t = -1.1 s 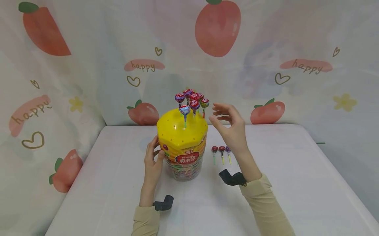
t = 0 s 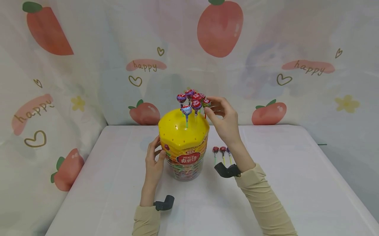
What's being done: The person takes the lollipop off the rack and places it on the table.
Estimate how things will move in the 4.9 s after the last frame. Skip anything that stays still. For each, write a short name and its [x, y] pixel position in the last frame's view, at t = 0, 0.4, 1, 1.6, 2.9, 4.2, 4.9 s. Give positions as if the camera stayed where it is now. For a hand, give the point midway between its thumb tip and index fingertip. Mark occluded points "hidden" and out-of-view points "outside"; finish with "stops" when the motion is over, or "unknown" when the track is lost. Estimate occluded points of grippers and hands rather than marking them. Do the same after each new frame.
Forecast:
green lollipop with red stick: [207, 104] [208, 102] [219, 111] [229, 130] [245, 143] [244, 151] [245, 152]
right hand: [213, 103] [215, 101] [225, 109] [235, 128] [251, 141] [251, 149] [254, 146]

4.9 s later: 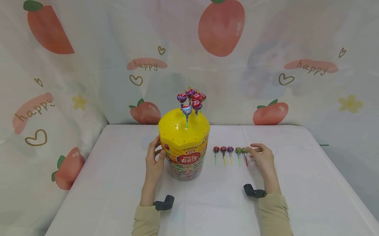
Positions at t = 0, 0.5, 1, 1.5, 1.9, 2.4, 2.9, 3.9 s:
blue lollipop with green stick: [187, 111] [187, 111] [187, 111] [187, 111] [187, 111] [187, 111] [187, 110] [213, 126]
right hand: [255, 146] [254, 138] [231, 134] [216, 126] [202, 118] [196, 112] [194, 110] [220, 126]

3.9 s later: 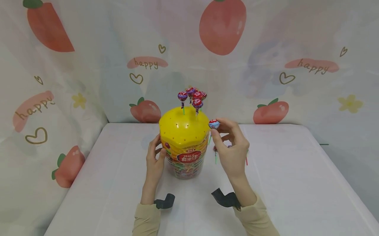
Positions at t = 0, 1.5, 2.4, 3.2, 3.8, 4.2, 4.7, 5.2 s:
blue lollipop with green stick: [214, 125] [254, 136] [253, 147] [252, 149] stops
right hand: [221, 125] [260, 135] [260, 146] [260, 148] [266, 144] [263, 136] [251, 134] [234, 129]

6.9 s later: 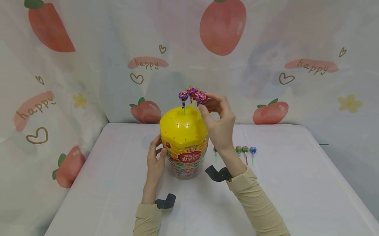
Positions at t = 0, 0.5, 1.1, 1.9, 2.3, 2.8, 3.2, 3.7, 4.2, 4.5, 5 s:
purple lollipop with yellow stick: [202, 100] [212, 108] [220, 129] [221, 143] [221, 148] [219, 157] [217, 164] [218, 168] stops
right hand: [210, 100] [219, 108] [227, 129] [227, 143] [227, 147] [226, 156] [225, 163] [226, 166] [226, 167] [226, 169] [227, 171]

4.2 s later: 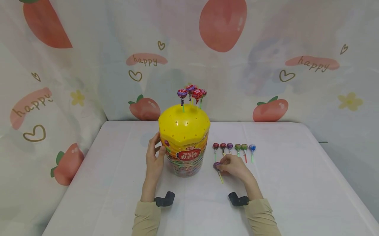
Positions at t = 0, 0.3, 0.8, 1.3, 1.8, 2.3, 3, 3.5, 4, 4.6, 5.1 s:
purple lollipop with green stick: [182, 95] [182, 95] [182, 95] [182, 95] [182, 95] [182, 95] [182, 95] [182, 95] [183, 95] [192, 89] [209, 107]
right hand: [225, 165] [226, 167] [226, 169] [226, 160] [222, 147] [217, 131] [200, 111] [191, 97] [188, 94] [199, 90] [215, 108]

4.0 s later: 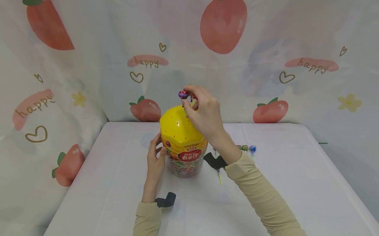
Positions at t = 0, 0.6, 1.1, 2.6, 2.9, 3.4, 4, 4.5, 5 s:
purple lollipop with green stick: [184, 96] [193, 90] [210, 108] [225, 148] [226, 151] [228, 156] [227, 162] [226, 167] [226, 168]
right hand: [189, 95] [200, 91] [216, 109] [231, 146] [232, 149] [234, 154] [233, 161] [232, 165] [233, 164]

